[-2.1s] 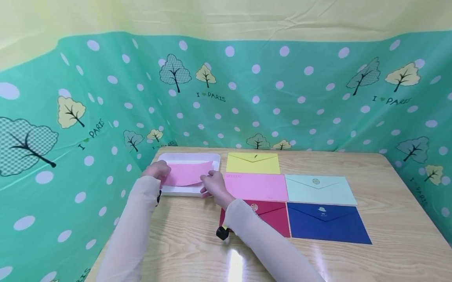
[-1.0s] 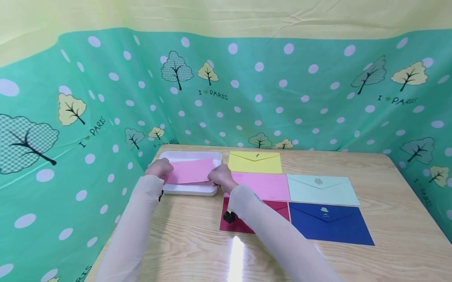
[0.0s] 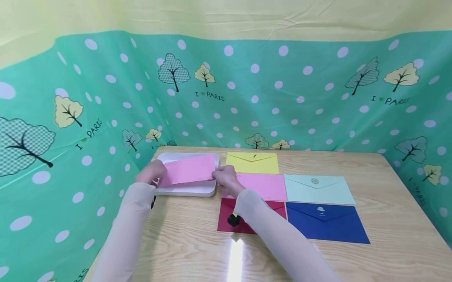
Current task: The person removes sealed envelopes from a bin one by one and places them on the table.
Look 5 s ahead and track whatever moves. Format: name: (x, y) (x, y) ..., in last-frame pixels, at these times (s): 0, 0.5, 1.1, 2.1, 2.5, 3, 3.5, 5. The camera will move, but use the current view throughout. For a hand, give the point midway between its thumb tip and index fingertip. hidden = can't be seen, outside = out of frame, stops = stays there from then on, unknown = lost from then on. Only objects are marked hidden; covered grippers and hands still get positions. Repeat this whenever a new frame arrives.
pink envelope: (189, 170) (194, 169) (202, 168) (215, 171) (219, 173) (223, 173) (227, 173) (240, 173)
left hand: (157, 177) (162, 170) (170, 169) (182, 170) (187, 172) (191, 174) (195, 174) (209, 177)
right hand: (210, 174) (217, 175) (226, 176) (240, 179) (244, 180) (249, 180) (254, 180) (268, 180)

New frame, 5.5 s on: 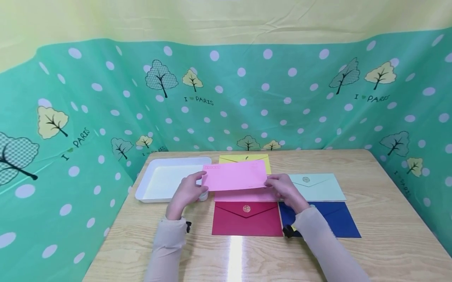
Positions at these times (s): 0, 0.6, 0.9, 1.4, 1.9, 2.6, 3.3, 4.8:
pink envelope: (234, 175) (241, 175) (242, 175) (246, 174) (249, 173) (256, 169) (264, 168) (281, 162)
left hand: (204, 181) (204, 184) (204, 186) (205, 188) (203, 191) (204, 195) stops
right hand: (263, 182) (268, 182) (271, 181) (274, 181) (277, 180) (284, 176) (292, 175) (310, 168)

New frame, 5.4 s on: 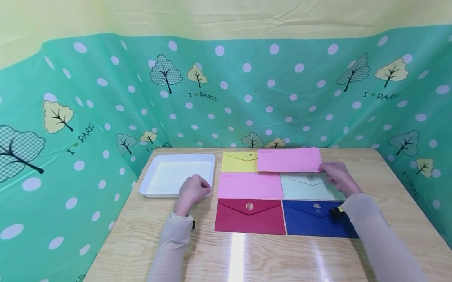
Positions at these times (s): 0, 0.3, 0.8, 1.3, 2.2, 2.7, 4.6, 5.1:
pink envelope: (290, 161) (291, 161) (296, 161) (301, 160) (306, 161) stops
right hand: (320, 166) (322, 167) (328, 167) (332, 168) (336, 170) (338, 168) (338, 162) (337, 162)

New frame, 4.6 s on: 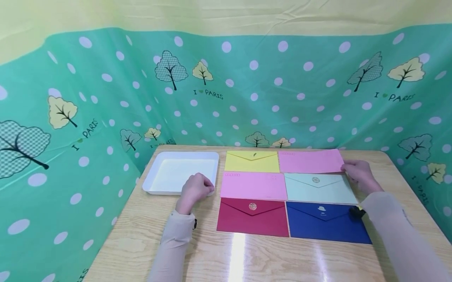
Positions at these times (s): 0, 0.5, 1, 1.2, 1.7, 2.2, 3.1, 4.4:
right hand: (345, 165) (344, 164) (337, 163) (325, 166) (327, 174) stops

